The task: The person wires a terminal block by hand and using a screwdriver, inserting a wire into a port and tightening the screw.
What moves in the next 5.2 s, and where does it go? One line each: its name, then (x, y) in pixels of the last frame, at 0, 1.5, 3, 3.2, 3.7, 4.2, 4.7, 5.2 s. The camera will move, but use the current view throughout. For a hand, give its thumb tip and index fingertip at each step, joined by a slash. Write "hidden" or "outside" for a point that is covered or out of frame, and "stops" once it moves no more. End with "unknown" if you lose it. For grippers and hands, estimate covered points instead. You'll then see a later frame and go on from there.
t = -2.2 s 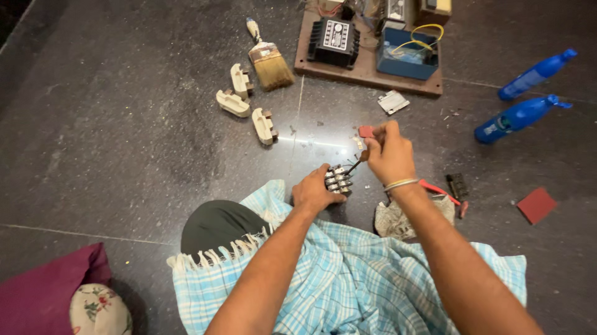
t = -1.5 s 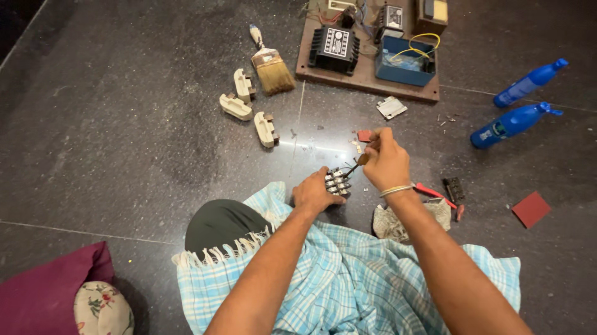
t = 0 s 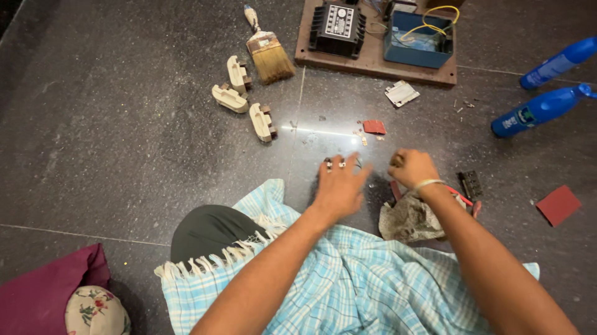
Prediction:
amber-handled screwdriver: (397, 163) (443, 182) (432, 186) (425, 195) (408, 192) (381, 188) (378, 185) (377, 185)
black terminal block with metal contacts: (336, 169) (336, 169) (336, 169) (336, 169) (336, 169) (333, 181) (335, 178) (336, 177)
short green wire: (358, 165) (399, 183) (396, 185) (383, 176) (362, 178) hidden hidden hidden
left hand: (357, 197)/(368, 166) (403, 165)/(406, 165) (396, 176)/(398, 174) (390, 180)/(394, 178) (359, 180)/(350, 168) (331, 202)/(331, 164) (335, 197)/(331, 163) (334, 197)/(332, 161)
right hand: (390, 174)/(394, 165) (421, 174)/(426, 167) (411, 178)/(413, 171) (404, 188)/(406, 178) (386, 187)/(389, 178) (350, 166)/(357, 167) (348, 165)/(356, 166) (346, 164)/(354, 164)

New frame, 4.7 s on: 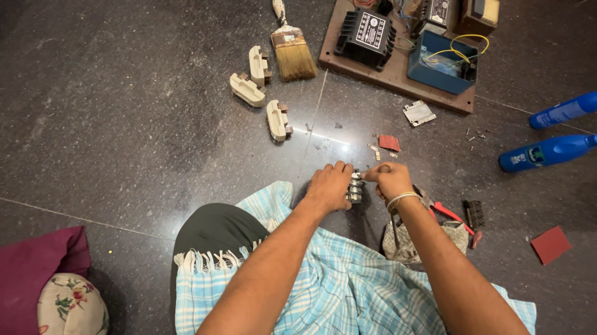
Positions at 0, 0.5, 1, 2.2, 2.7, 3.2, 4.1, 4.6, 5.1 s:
amber-handled screwdriver: (391, 201) (390, 200) (391, 198) (393, 194) (395, 195) (394, 195) (395, 193) stops
left hand: (346, 206)/(348, 172) (345, 206)/(349, 170) (346, 205)/(348, 171) (348, 205)/(349, 169) (351, 207)/(355, 168) (352, 207)/(358, 169) (350, 206)/(356, 173) (351, 206)/(355, 174) (358, 169)/(356, 163)
right hand: (364, 176)/(371, 178) (362, 174)/(370, 176) (360, 176)/(366, 176) (363, 173)/(368, 169) (365, 172)/(369, 169) (364, 170)/(370, 169) (364, 171)/(371, 170) (364, 170)/(372, 166) (364, 171)/(371, 165)

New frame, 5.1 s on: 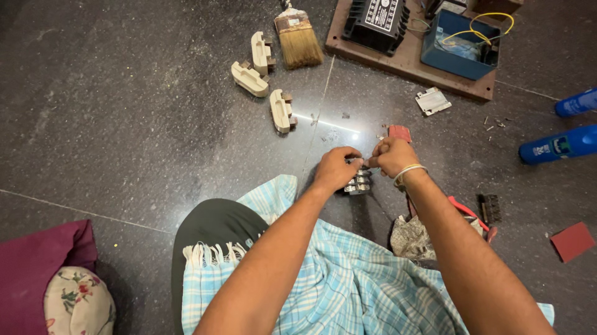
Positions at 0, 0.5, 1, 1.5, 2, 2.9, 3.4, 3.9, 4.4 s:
amber-handled screwdriver: (399, 182) (399, 184) (407, 167) (407, 151) (402, 152) (400, 151) (392, 148) (388, 146) (393, 143)
right hand: (367, 163)/(375, 158) (367, 164)/(378, 160) (409, 141)/(406, 134) (431, 143)/(442, 130) (417, 136)/(433, 127) (410, 134)/(426, 128) (393, 132)/(403, 123) (391, 134)/(407, 132) (410, 121)/(422, 113)

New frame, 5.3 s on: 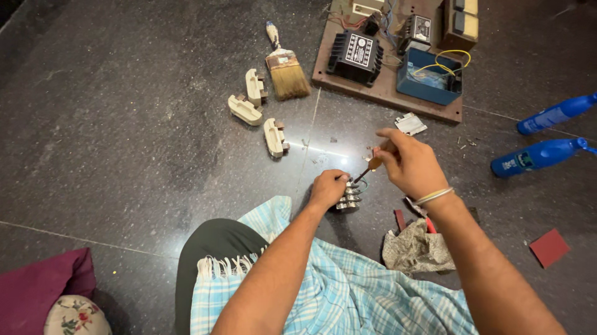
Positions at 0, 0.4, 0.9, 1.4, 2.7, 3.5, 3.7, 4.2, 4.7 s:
left hand: (346, 176)/(348, 174) (347, 175)/(347, 175) (347, 177)/(347, 176) (346, 178)/(348, 177) (350, 180)/(349, 176) (363, 196)/(351, 184) (362, 215)/(350, 177) stops
right hand: (381, 155)/(380, 134) (378, 153)/(386, 144) (386, 142)/(394, 129) (377, 154)/(385, 145) (381, 156)/(380, 144) (378, 153)/(393, 148) (373, 157)/(366, 138) (382, 148)/(396, 139) (371, 151)/(373, 135)

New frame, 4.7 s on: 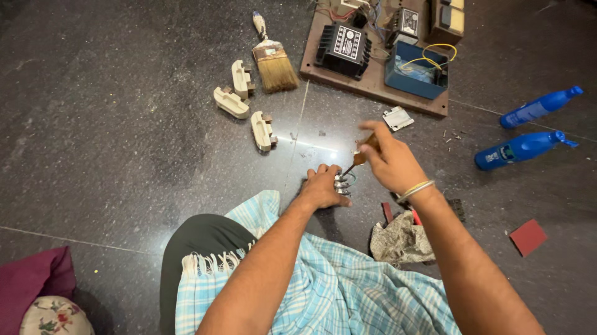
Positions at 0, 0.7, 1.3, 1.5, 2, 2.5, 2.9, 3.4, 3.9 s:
right hand: (363, 145)/(364, 128) (366, 139)/(376, 121) (371, 138)/(382, 134) (367, 147)/(367, 126) (363, 139)/(380, 142) (370, 136)/(384, 136) (365, 143)/(386, 142) (361, 144)/(363, 125) (366, 141)/(371, 133)

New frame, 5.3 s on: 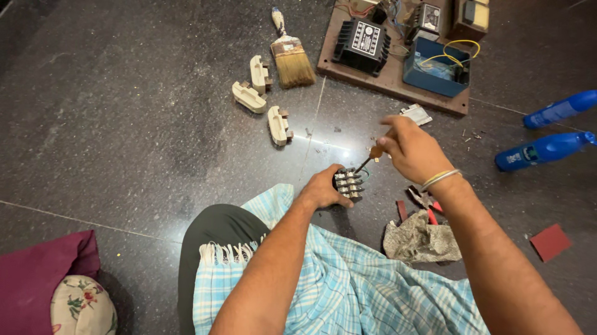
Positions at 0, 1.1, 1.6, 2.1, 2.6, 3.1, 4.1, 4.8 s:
amber-handled screwdriver: (376, 152) (377, 151) (376, 153) (377, 156) (376, 151) (375, 155) (395, 167) (384, 163)
right hand: (380, 135)/(391, 127) (375, 133)/(389, 132) (384, 149)/(386, 138) (379, 147)/(397, 141) (380, 136)/(399, 130) (377, 150)/(383, 142) (404, 163)/(413, 158) (385, 158)/(401, 155)

